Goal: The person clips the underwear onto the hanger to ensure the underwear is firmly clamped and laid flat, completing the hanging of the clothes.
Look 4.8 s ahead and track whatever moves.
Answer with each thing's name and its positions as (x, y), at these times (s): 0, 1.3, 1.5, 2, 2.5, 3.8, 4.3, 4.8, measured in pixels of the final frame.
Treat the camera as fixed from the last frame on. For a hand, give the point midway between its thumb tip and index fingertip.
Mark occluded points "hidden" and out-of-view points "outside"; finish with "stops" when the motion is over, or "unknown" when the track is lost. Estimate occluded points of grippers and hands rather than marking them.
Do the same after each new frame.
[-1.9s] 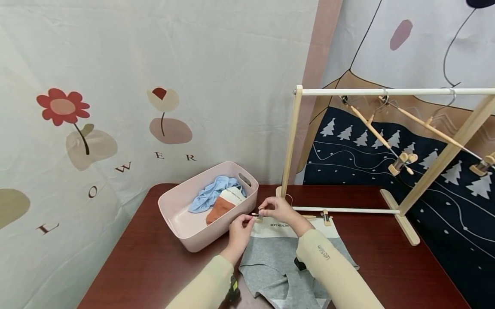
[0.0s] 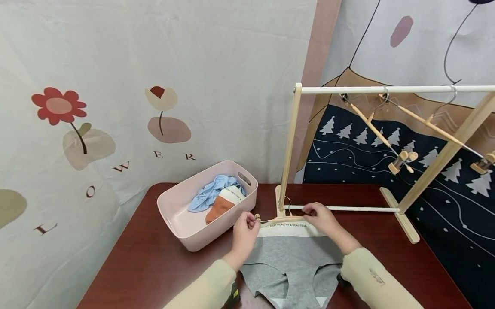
grey underwear with white waistband: (291, 258) (306, 257) stops
wooden clip hanger: (290, 219) (291, 219) (290, 219) (289, 219) (289, 219) (288, 213) (287, 213) (286, 209)
left hand: (251, 221) (295, 217) (293, 220) (291, 221) (291, 221) (299, 209) (302, 208) (305, 195)
right hand: (297, 215) (330, 230) (331, 230) (330, 231) (331, 231) (328, 228) (322, 226) (319, 224)

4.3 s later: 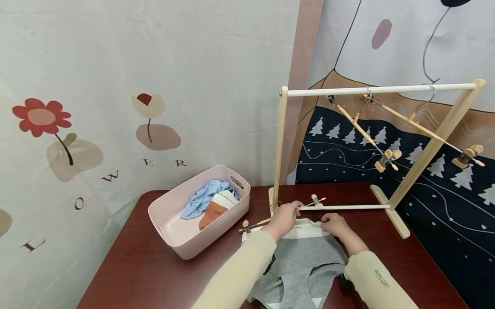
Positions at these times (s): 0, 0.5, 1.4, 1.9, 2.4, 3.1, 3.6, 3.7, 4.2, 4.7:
left hand: (295, 209) (297, 197) (303, 196) (301, 189) (300, 187) (302, 190) stops
right hand: (316, 226) (312, 225) (309, 213) (310, 213) (309, 211) (314, 206) stops

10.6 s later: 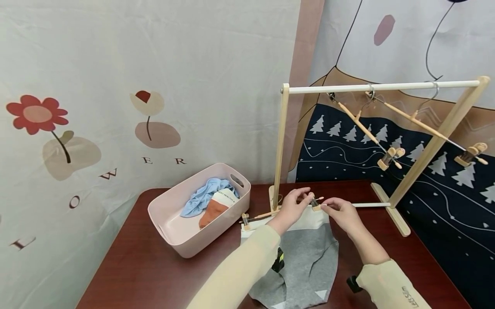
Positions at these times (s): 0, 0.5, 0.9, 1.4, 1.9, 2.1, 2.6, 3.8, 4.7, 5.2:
grey underwear with white waistband: (299, 253) (291, 256) (287, 259) (287, 260) (287, 259) stops
left hand: (305, 193) (280, 201) (251, 220) (249, 228) (251, 227) (251, 225) unknown
right hand: (315, 205) (320, 214) (322, 219) (324, 213) (310, 218) (307, 217) (306, 220) (293, 218) (277, 217) (282, 217)

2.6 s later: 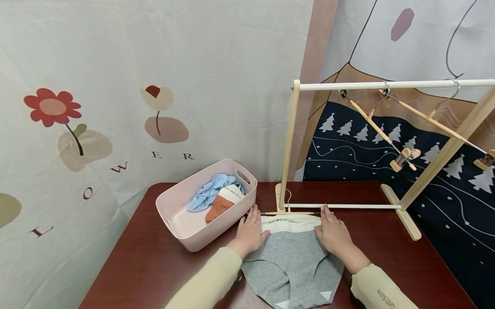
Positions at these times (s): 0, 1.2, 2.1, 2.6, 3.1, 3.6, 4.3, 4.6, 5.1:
grey underwear with white waistband: (292, 257) (290, 257) (288, 256) (289, 256) (299, 251) (305, 250) (314, 251) (328, 245) (330, 219)
wooden clip hanger: (289, 213) (290, 214) (289, 214) (295, 216) (308, 206) (314, 204) (326, 205) (341, 198) (344, 180)
right hand: (312, 219) (299, 217) (283, 215) (288, 216) (303, 207) (308, 204) (321, 204) (336, 197) (339, 179)

